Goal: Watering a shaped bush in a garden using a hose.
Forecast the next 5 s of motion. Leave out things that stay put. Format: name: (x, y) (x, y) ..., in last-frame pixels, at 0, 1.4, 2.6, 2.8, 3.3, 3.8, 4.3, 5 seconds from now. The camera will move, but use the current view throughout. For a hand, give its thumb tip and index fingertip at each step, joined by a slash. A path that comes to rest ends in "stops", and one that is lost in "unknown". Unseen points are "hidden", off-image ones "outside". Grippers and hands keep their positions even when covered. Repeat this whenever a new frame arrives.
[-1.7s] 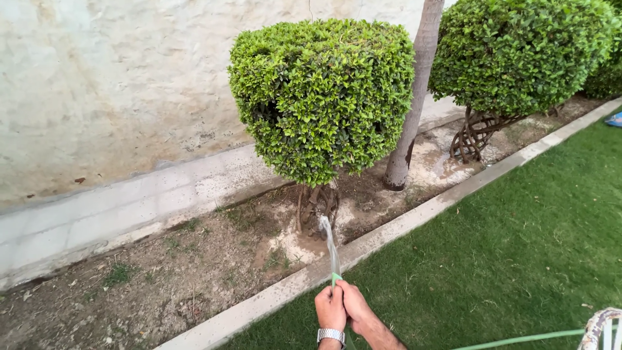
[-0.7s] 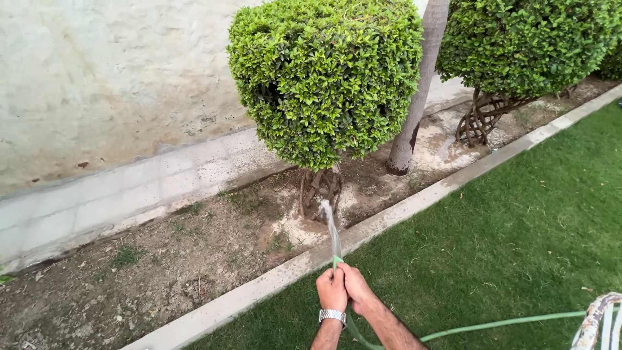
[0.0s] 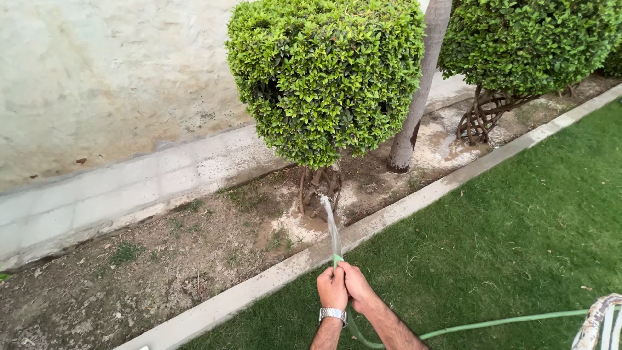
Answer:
green garden hose: (337, 261) (336, 262) (335, 263) (335, 263) (335, 264) (334, 264) (318, 262) (321, 265)
left hand: (339, 266)/(344, 274) (338, 268)/(343, 277) (338, 268)/(343, 276) (337, 268)/(344, 275) (337, 269)/(343, 276) (336, 269)/(342, 276) (323, 267)/(328, 276) (325, 269)/(330, 280)
right hand: (341, 262)/(332, 273) (339, 263)/(331, 275) (340, 264)/(330, 277) (339, 264)/(330, 278) (338, 264)/(330, 278) (338, 265)/(329, 278) (322, 262)/(317, 274) (327, 265)/(321, 277)

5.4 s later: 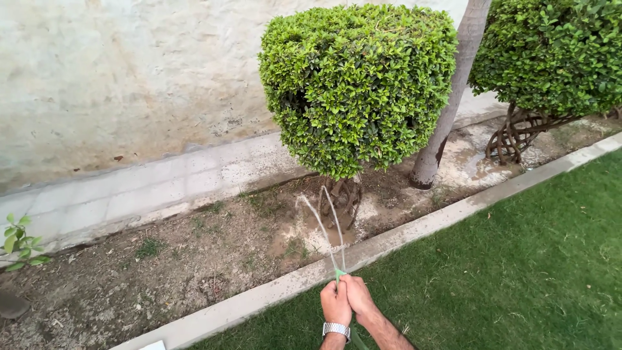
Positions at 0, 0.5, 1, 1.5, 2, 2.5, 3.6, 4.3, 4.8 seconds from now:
green garden hose: (339, 274) (338, 276) (337, 276) (336, 276) (336, 276) (341, 279) (401, 296) (418, 288) (417, 286)
left hand: (342, 280)/(346, 288) (341, 281)/(345, 290) (340, 281)/(345, 289) (339, 281)/(344, 290) (340, 281)/(345, 289) (343, 284)/(348, 294) (403, 306)/(406, 306) (415, 301)/(419, 299) (414, 299)/(417, 300)
right hand: (344, 276)/(337, 289) (342, 277)/(336, 291) (341, 277)/(335, 290) (340, 278)/(333, 291) (340, 278)/(334, 289) (345, 281)/(339, 294) (405, 293)/(390, 292) (421, 287)/(409, 291) (421, 285)/(409, 288)

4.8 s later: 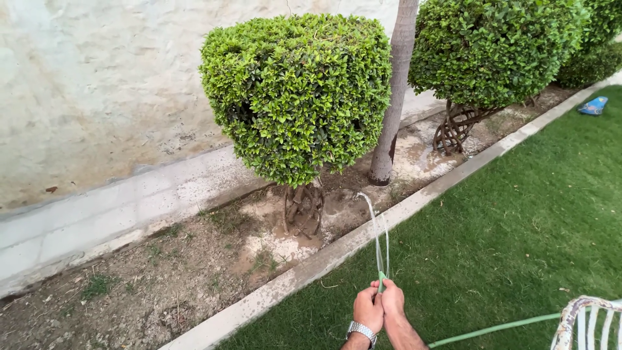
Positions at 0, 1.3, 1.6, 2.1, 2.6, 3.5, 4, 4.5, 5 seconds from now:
green garden hose: (382, 280) (373, 268) (373, 268) (373, 274) (365, 268) (382, 222) (372, 218) (390, 217) (374, 227)
left hand: (380, 293)/(383, 293) (376, 281)/(376, 279) (376, 283)/(379, 283) (377, 286)/(377, 283) (372, 283)/(368, 276) (399, 246)/(392, 237) (387, 244)/(378, 239) (392, 234)/(388, 230) (380, 233)/(379, 231)
right hand: (385, 279)/(375, 283) (376, 267)/(369, 270) (376, 268)/(368, 271) (374, 270)/(369, 276) (366, 266)/(361, 277) (381, 221)/(385, 228) (373, 218)/(376, 222) (383, 221)/(387, 224) (372, 232)/(377, 232)

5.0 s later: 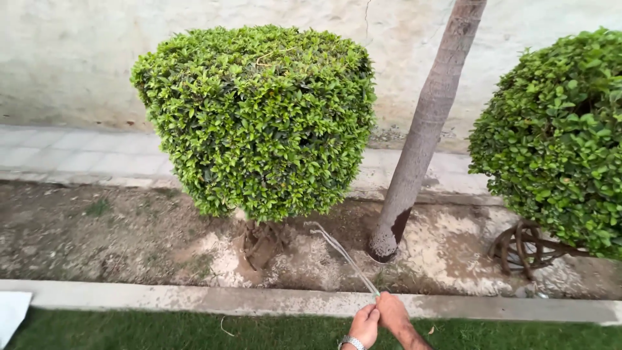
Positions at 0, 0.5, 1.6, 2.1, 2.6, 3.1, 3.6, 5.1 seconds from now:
green garden hose: (377, 297) (372, 285) (361, 291) (375, 289) (393, 290) (395, 292) (392, 301) (408, 301)
left hand: (377, 310)/(380, 306) (380, 302)/(381, 299) (383, 299)/(361, 292) (398, 298)/(374, 292) (416, 298)/(392, 294) (419, 301)/(392, 295) (418, 310)/(390, 306) (433, 313)/(405, 304)
right hand: (374, 303)/(382, 306) (370, 283)/(377, 288) (360, 296)/(365, 298) (375, 294)/(379, 298) (393, 293)/(396, 297) (393, 295)/(397, 299) (391, 305)/(396, 310) (407, 305)/(411, 309)

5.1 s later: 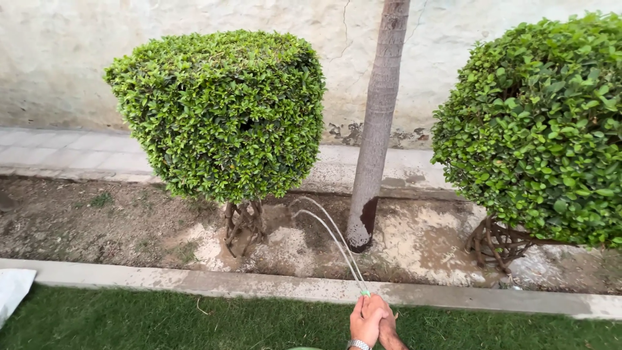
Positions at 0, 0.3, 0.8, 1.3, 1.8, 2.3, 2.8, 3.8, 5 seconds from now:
green garden hose: (366, 294) (363, 294) (354, 290) (357, 289) (358, 290) (359, 289) (359, 288) (360, 286) (368, 289)

